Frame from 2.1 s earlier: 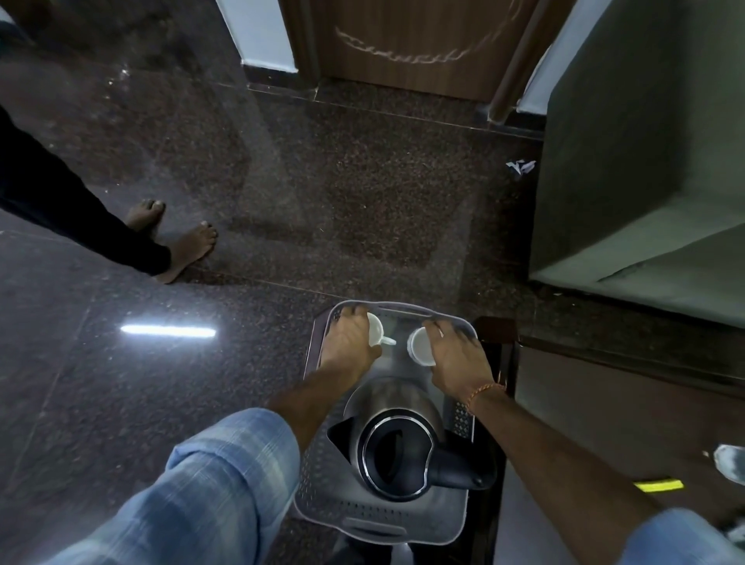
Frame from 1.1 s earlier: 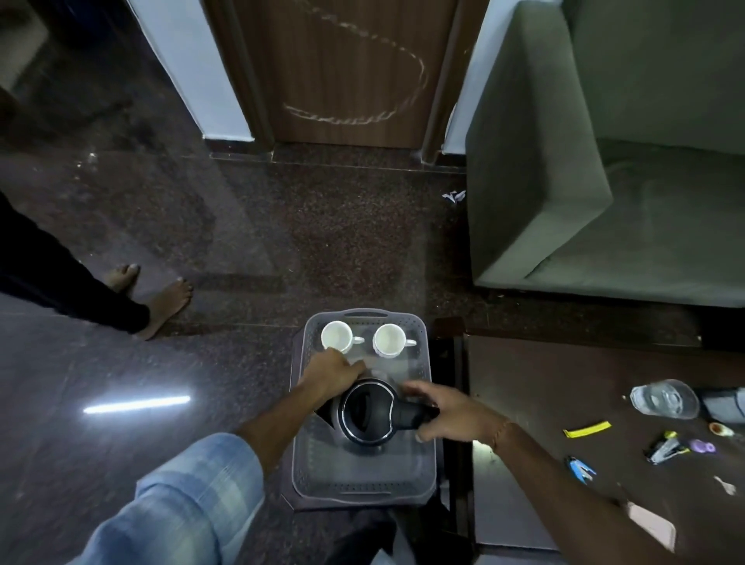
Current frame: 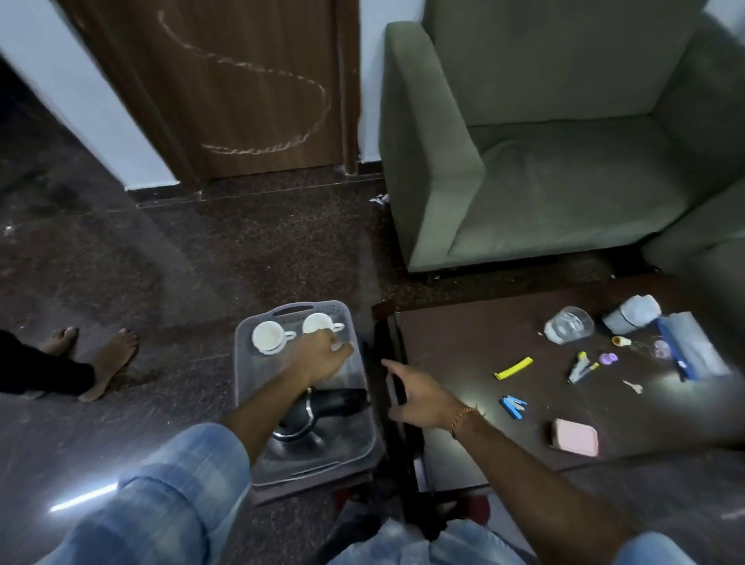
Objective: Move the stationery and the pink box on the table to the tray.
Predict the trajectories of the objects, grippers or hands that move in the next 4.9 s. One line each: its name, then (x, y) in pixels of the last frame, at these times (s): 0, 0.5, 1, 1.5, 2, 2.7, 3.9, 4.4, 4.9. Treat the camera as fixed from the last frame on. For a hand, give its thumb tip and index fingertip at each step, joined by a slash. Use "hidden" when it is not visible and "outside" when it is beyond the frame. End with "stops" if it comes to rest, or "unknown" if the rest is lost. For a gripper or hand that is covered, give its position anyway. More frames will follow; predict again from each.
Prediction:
yellow paper cutter: (513, 368) (513, 368) (513, 368) (513, 368) (526, 372) (507, 405) (297, 326) (259, 356) (274, 366)
blue stapler: (513, 407) (513, 407) (513, 407) (513, 407) (513, 407) (514, 415) (306, 343) (265, 367) (273, 377)
yellow and silver stapler: (581, 368) (581, 368) (581, 368) (581, 368) (584, 361) (577, 439) (400, 325) (341, 340) (315, 356)
pink box: (575, 437) (575, 437) (575, 437) (575, 437) (575, 437) (566, 440) (381, 328) (331, 345) (316, 360)
left hand: (352, 344)/(337, 352) (582, 396)/(565, 379) (571, 423)/(562, 403) (528, 374)/(520, 355) (527, 376)/(526, 371) (518, 418)/(516, 402) (318, 352)/(301, 325) (272, 374)/(258, 353) (274, 380)/(264, 361)
right hand: (384, 413)/(383, 358) (615, 432)/(614, 393) (616, 451)/(610, 410) (575, 387)/(585, 378) (574, 365)/(587, 363) (577, 464)/(570, 426) (396, 358)/(390, 317) (343, 363)/(343, 333) (326, 365)/(323, 348)

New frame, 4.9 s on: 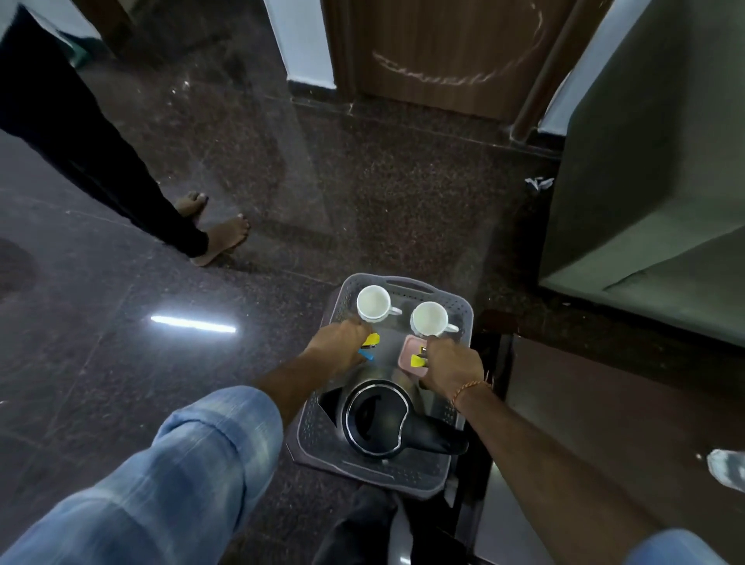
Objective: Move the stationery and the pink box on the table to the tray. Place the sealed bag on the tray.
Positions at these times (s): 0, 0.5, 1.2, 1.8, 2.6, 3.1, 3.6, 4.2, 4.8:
left hand: (365, 358)/(362, 330) (377, 359)/(376, 335) (364, 349)/(376, 332) (539, 384)/(555, 344) outside outside outside outside outside
right hand: (426, 371)/(430, 348) (422, 364)/(428, 345) (415, 367)/(428, 349) (592, 418)/(606, 380) outside outside outside outside outside

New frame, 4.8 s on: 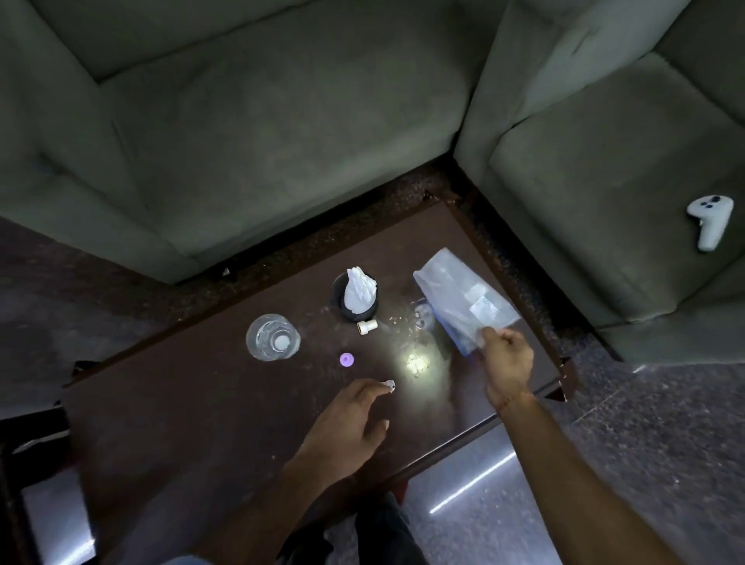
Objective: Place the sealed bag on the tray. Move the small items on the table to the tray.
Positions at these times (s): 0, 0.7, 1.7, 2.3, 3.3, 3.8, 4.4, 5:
clear zip bag with blue seal: (464, 301) outside outside outside hidden hidden hidden hidden
left hand: (387, 420)/(393, 385) outside outside outside outside outside (238, 540)/(252, 501) (339, 392)/(335, 362)
right hand: (483, 330)/(489, 335) outside outside outside outside outside (354, 538)/(393, 488) (362, 340)/(370, 341)

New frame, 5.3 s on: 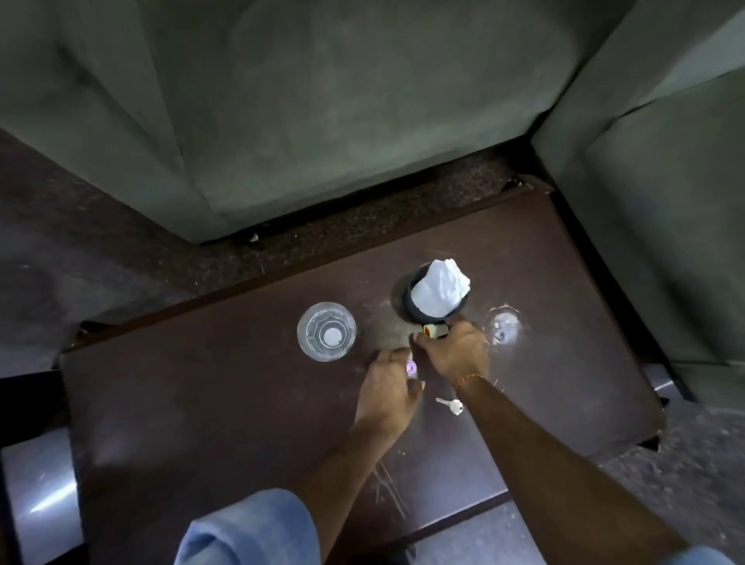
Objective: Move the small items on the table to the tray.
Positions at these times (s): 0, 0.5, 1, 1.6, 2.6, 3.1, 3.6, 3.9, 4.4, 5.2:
small purple bottle: (411, 368) (386, 399) outside hidden outside outside outside stops
small orange bottle with white cap: (434, 331) (445, 389) outside hidden outside outside outside outside hidden hidden
left hand: (419, 381)/(412, 352) (394, 400)/(385, 422) unknown
right hand: (417, 334)/(440, 329) (427, 399)/(449, 385) outside unknown

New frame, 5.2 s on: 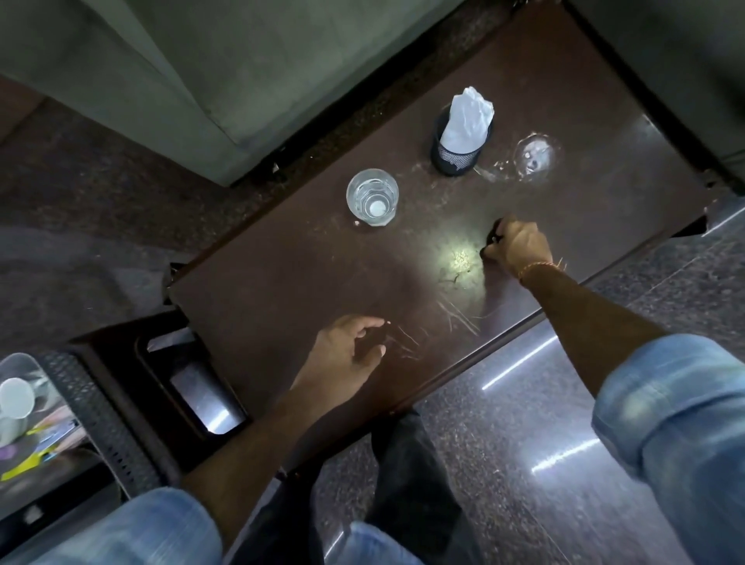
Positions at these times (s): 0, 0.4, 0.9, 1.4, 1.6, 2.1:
small silver key: (497, 237) (433, 256) (334, 286) (201, 326) (9, 400) outside
left hand: (383, 346)/(384, 319) (369, 347)/(371, 322) (355, 363)/(357, 338) (214, 368)/(209, 332) (21, 431)/(17, 400) outside
right hand: (489, 249)/(504, 233) (488, 259)/(509, 247) (478, 266)/(487, 265) (222, 321)/(211, 319) (39, 386)/(17, 390) outside

